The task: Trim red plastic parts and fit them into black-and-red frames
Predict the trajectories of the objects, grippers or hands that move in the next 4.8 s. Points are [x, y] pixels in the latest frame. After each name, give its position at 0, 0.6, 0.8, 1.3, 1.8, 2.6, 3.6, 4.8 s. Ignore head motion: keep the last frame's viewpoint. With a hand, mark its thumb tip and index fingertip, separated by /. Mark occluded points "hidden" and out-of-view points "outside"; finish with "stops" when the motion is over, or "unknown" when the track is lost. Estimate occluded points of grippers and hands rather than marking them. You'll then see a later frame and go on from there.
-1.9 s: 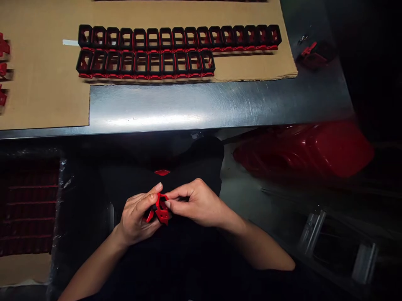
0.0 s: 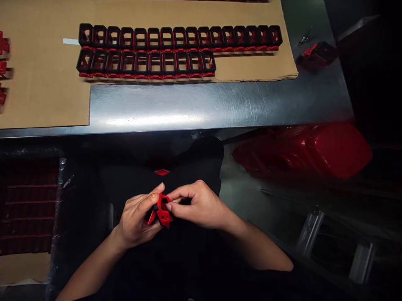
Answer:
black-and-red plastic frame: [163, 210] [162, 210] [163, 211] [155, 206] [151, 200] [148, 204] [31, 283] [41, 266]
black-and-red plastic frame: [151, 217] [151, 216] [151, 217] [144, 210] [144, 206] [134, 206] hidden [161, 191]
left hand: [169, 214]/[160, 194] [172, 215]/[158, 191] [175, 224]/[157, 190] [169, 223]/[152, 183] [165, 220]/[151, 181] [150, 210]/[147, 202] [35, 259]/[33, 259] [155, 183]/[159, 180]
right hand: [168, 206]/[160, 204] [164, 202]/[165, 207] [168, 187]/[168, 209] [165, 195]/[163, 202] [160, 203]/[157, 210] [158, 209]/[154, 198] [149, 192]/[152, 186] [152, 212]/[153, 174]

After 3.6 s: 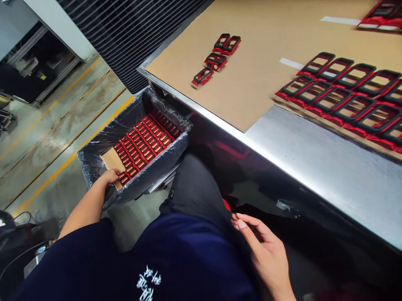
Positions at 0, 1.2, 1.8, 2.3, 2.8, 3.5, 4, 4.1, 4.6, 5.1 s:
black-and-red plastic frame: [123, 178] [137, 179] stops
black-and-red plastic frame: hidden [271, 245] [277, 250] [276, 249] [273, 246] [268, 243] [275, 249] [271, 240] [268, 244] [272, 254]
left hand: [129, 167]/[127, 165] [271, 232]/[265, 228] [274, 249]/[269, 237] [274, 250]/[267, 239] [272, 246]/[272, 238] [262, 253]/[270, 231] [249, 239]/[282, 235] [250, 239]/[281, 220] [257, 261]/[290, 227] [255, 260]/[295, 230]
right hand: [236, 220]/[235, 215] [246, 250]/[284, 226] [246, 255]/[290, 231] [245, 254]/[284, 231] [246, 248]/[283, 227] [321, 274]/[289, 248] [277, 273]/[271, 265] [268, 267]/[267, 258] [261, 259]/[257, 255] [285, 268]/[279, 252]

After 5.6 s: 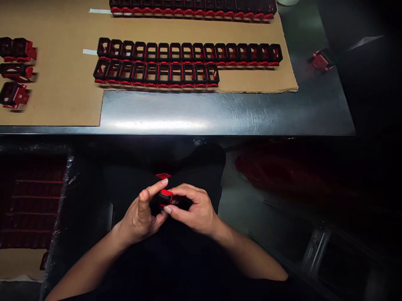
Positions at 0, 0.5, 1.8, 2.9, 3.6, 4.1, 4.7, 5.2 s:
black-and-red plastic frame: [166, 199] [164, 202] [159, 202] [148, 202] hidden hidden hidden hidden
black-and-red plastic frame: [276, 54] [276, 54] [276, 54] [276, 54] hidden hidden [281, 43] [290, 89]
black-and-red plastic frame: [264, 54] [264, 54] [264, 54] [264, 54] [264, 54] [264, 54] [259, 52] [260, 99]
left hand: [166, 204]/[144, 193] [172, 216]/[139, 182] [166, 217]/[156, 185] [153, 209]/[147, 194] unknown
right hand: [165, 209]/[165, 195] [171, 198]/[164, 192] [166, 203]/[163, 198] [159, 209]/[159, 197] [145, 203]/[146, 198] [155, 193]/[154, 190] [262, 63]/[271, 41] [257, 104]/[258, 105]

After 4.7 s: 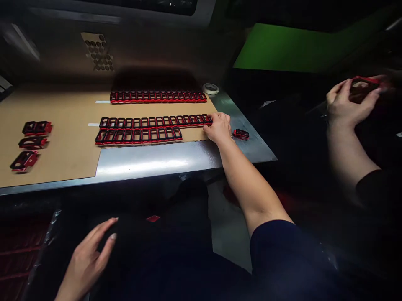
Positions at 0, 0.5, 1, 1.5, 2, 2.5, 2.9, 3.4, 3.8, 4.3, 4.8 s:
black-and-red plastic frame: [212, 120] [219, 144] [151, 216] [152, 234] [152, 235] [150, 237] [149, 232] [147, 236] [149, 240] [150, 239] [153, 240]
black-and-red plastic frame: [206, 120] [213, 146] [139, 220] [141, 236] [140, 245] [135, 247] [131, 247] [136, 248] [137, 252] stops
left hand: [113, 237]/[115, 221] [132, 234]/[134, 217] [149, 221]/[150, 211] [146, 229]/[154, 224] [150, 242]/[156, 225] [147, 250]/[150, 230] [144, 247]/[143, 217] [152, 253]/[143, 218] [152, 253]/[145, 221] [152, 250]/[134, 232] [156, 260]/[136, 222]
right hand: [206, 127]/[208, 117] [207, 152]/[209, 152] [158, 243]/[149, 232] [150, 257]/[147, 216] [149, 256]/[148, 217] [161, 231]/[154, 238] [150, 251]/[150, 249] [152, 251]/[148, 254] [158, 244]/[152, 239] [149, 254]/[148, 235] [155, 242]/[152, 235]

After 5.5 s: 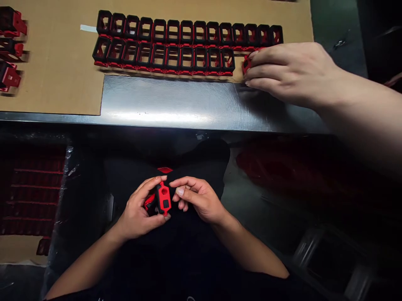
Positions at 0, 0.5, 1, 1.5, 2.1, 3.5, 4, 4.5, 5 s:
black-and-red plastic frame: [164, 199] [158, 200] [153, 192] [163, 200] [165, 198] [163, 207] stops
black-and-red plastic frame: [150, 201] [146, 203] [148, 213] [151, 220] [151, 204] [150, 213] [149, 216] stops
left hand: [167, 210]/[163, 178] [166, 216]/[155, 180] [140, 201]/[162, 179] [151, 186]/[173, 212] [169, 213]/[163, 179] [174, 220]/[159, 195] [173, 222]/[159, 197] [171, 218]/[160, 204] [172, 218]/[159, 201]
right hand: [174, 191]/[168, 185] [164, 203]/[165, 201] [162, 201]/[166, 205] [166, 196]/[167, 197] [167, 196]/[170, 199] [171, 204]/[164, 206] [171, 205]/[164, 208] [168, 208]/[164, 208] [166, 206]/[164, 208]

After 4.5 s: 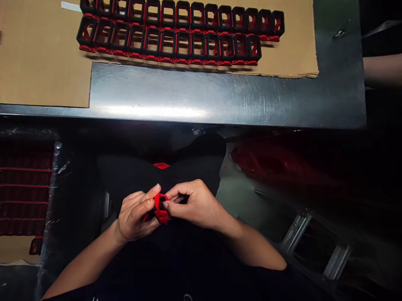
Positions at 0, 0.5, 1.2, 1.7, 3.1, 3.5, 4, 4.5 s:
black-and-red plastic frame: [161, 208] [161, 207] [159, 206] [160, 207] [157, 203] [154, 197] [154, 195] [25, 218]
black-and-red plastic frame: [147, 216] [146, 215] [145, 211] [146, 212] [144, 205] [143, 201] [135, 199] [8, 236]
left hand: [168, 214]/[155, 201] [169, 214]/[155, 199] [168, 219]/[148, 191] [170, 219]/[151, 191] [167, 225]/[151, 187] [164, 220]/[150, 181] [135, 212]/[147, 186] [37, 219]/[41, 204]
right hand: [165, 204]/[161, 205] [163, 203]/[161, 205] [167, 200]/[158, 198] [164, 195]/[159, 195] [168, 174]/[162, 187] [162, 199]/[158, 207] [159, 202]/[160, 194] [146, 200]/[144, 189]

